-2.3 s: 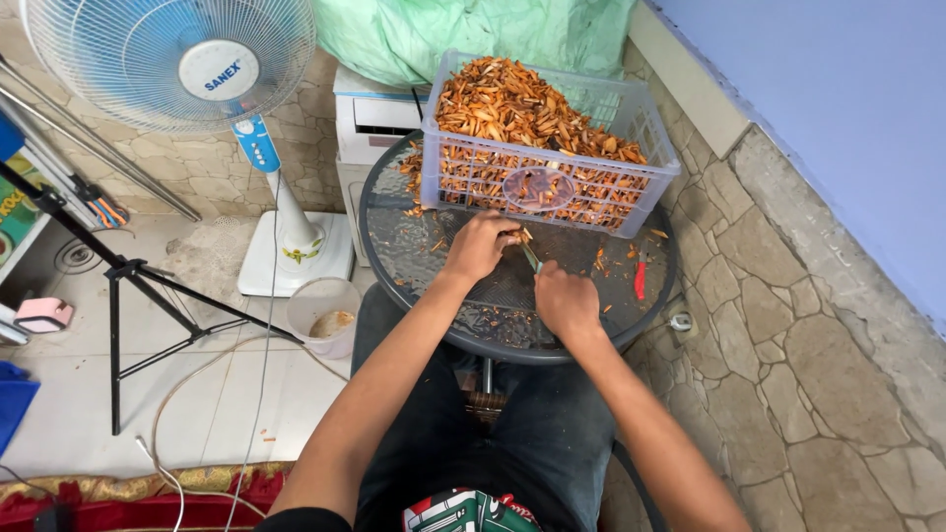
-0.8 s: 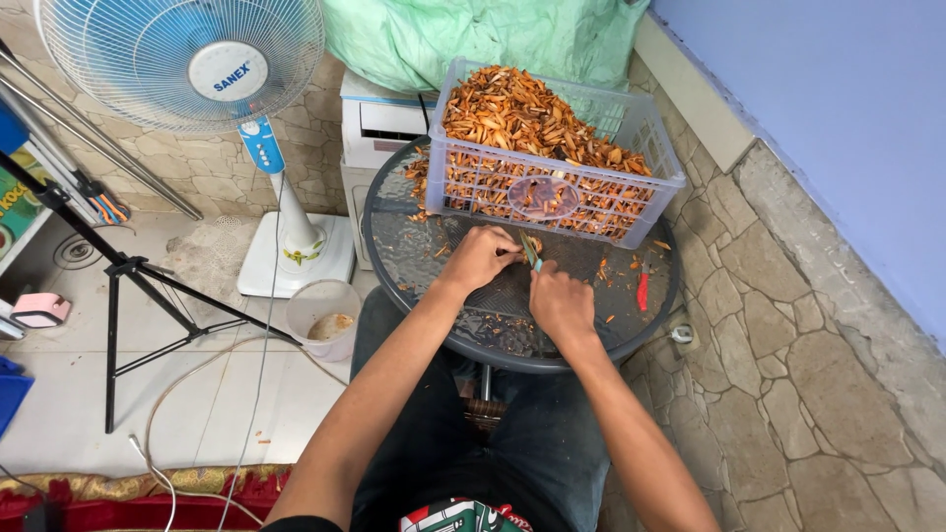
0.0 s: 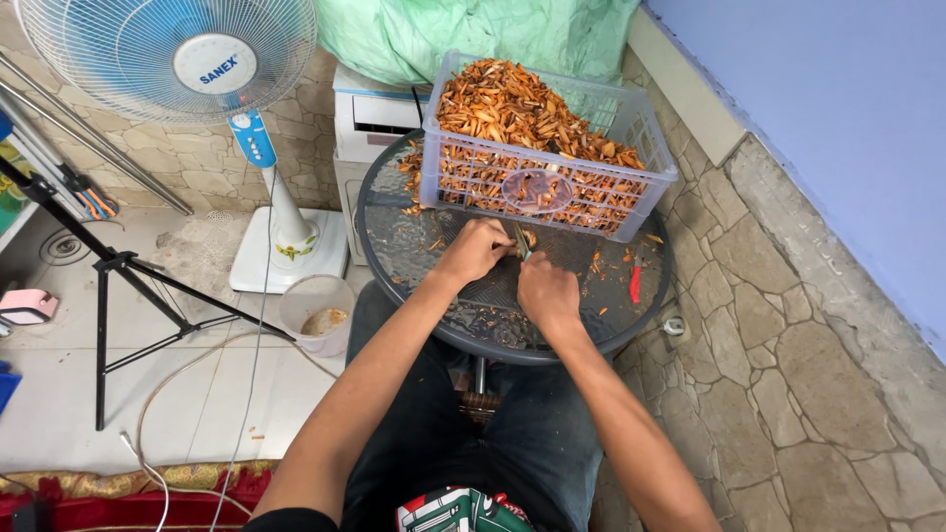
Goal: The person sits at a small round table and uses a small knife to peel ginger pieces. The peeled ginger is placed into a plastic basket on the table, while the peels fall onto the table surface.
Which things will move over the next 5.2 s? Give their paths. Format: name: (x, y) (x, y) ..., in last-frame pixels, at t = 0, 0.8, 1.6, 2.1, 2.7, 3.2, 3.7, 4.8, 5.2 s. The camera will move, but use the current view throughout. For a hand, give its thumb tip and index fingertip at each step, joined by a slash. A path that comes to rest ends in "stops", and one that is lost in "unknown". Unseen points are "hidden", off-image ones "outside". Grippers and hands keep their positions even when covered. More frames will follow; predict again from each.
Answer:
small knife with teal handle: (523, 248) (520, 241) (535, 261) (524, 257) (523, 253) (521, 254) (522, 270) (530, 268) (534, 264)
right hand: (527, 270)/(541, 258) (523, 265)/(532, 266) (534, 278)/(550, 289) (525, 272)/(542, 281) (523, 279)/(540, 270) (519, 275)/(536, 277) (525, 288)/(541, 288) (529, 280)/(544, 291) (532, 280)/(547, 293)

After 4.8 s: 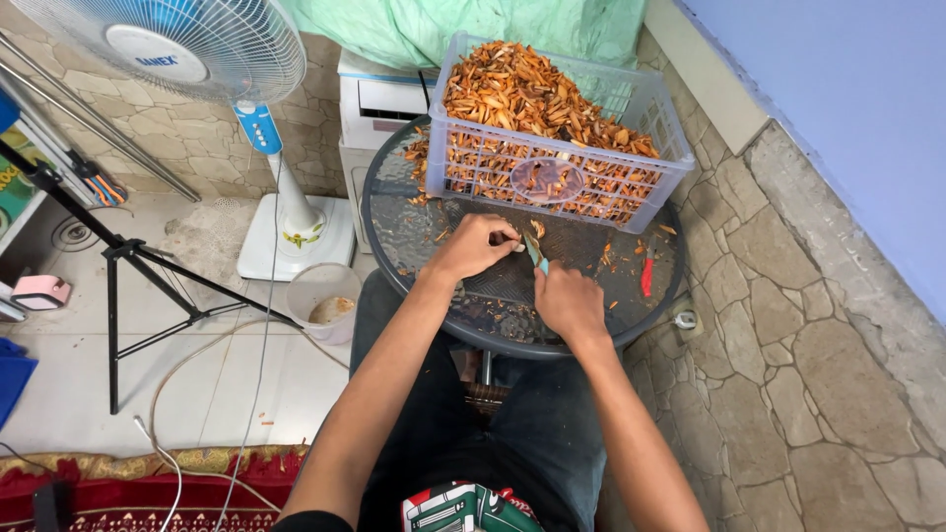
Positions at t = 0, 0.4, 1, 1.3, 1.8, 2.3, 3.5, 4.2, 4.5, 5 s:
right hand: (537, 272)/(552, 283) (540, 272)/(555, 285) (540, 275)/(557, 283) (536, 279)/(554, 285) (534, 278)/(553, 282) (533, 277)/(551, 277) (538, 294)/(558, 302) (551, 266)/(547, 295) (546, 266)/(547, 292) (554, 264)/(552, 289)

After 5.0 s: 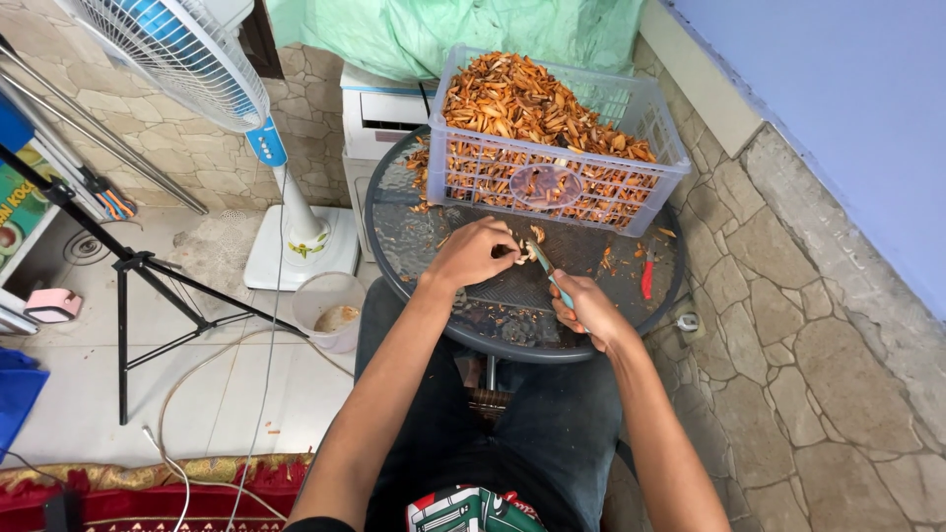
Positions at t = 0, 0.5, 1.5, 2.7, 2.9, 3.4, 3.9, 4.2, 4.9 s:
left hand: (520, 253)/(515, 255) (522, 260)/(520, 256) (520, 267)/(523, 259) (515, 243)/(520, 233) (518, 250)/(520, 245) (512, 234)/(500, 235) (518, 251)/(526, 247) (525, 261)/(522, 259) (527, 263)/(519, 264)
right hand: (554, 272)/(552, 297) (552, 274)/(552, 299) (553, 279)/(551, 299) (562, 284)/(571, 300) (561, 286)/(572, 301) (563, 285)/(572, 300) (562, 284)/(572, 299) (559, 286)/(570, 297) (543, 288)/(561, 294)

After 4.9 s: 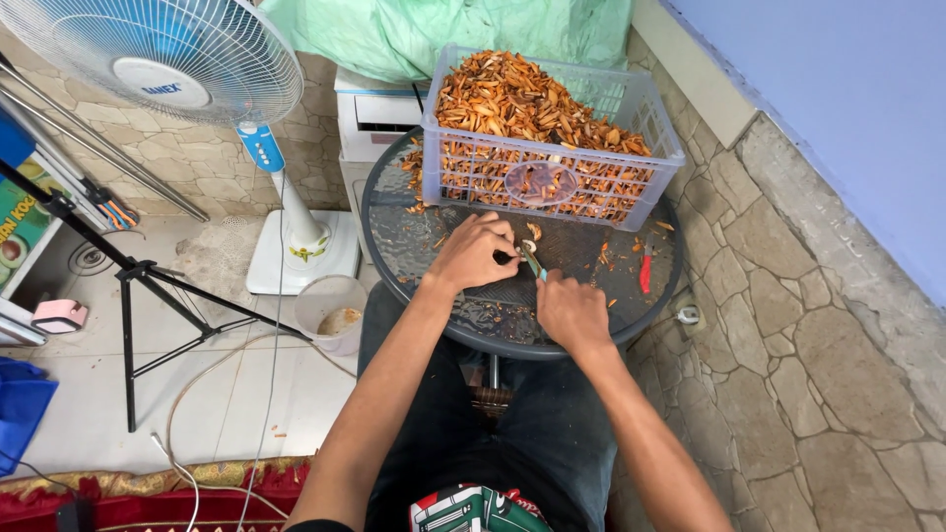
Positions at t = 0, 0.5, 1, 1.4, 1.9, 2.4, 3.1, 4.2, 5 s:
left hand: (522, 260)/(514, 261) (508, 245)/(500, 264) (508, 246)/(508, 259) (507, 246)/(499, 262) (505, 243)/(509, 257) (506, 245)/(495, 263) (507, 244)/(487, 266) (505, 244)/(501, 259) (519, 254)/(513, 251)
right hand: (539, 285)/(557, 291) (534, 281)/(549, 285) (532, 274)/(552, 284) (534, 278)/(553, 288) (536, 280)/(555, 285) (534, 281)/(553, 287) (526, 267)/(544, 282) (532, 284)/(553, 287) (542, 266)/(551, 287)

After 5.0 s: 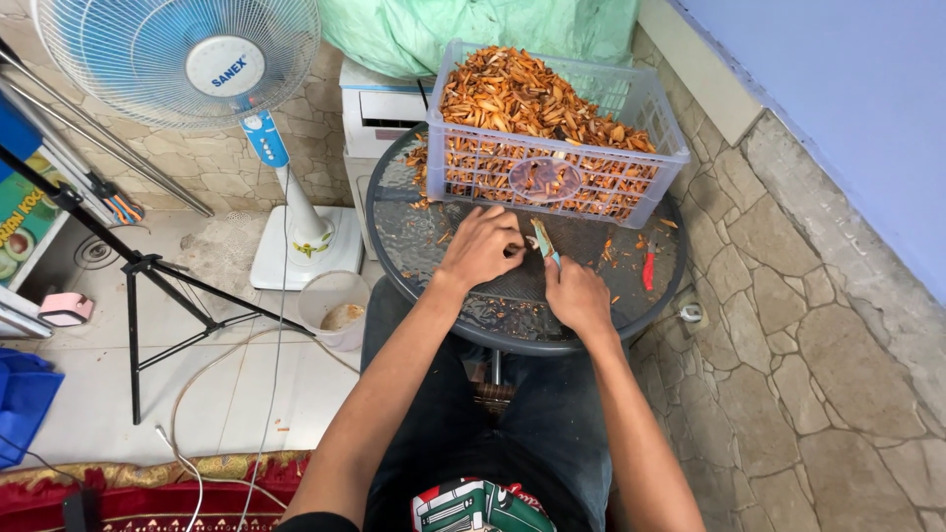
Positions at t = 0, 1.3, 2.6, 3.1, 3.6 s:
small knife with teal handle: (548, 247) (544, 264) stops
right hand: (547, 262)/(555, 283) (546, 281)/(564, 286) (546, 281)/(565, 286) (547, 292)/(566, 297) (546, 290)/(565, 298)

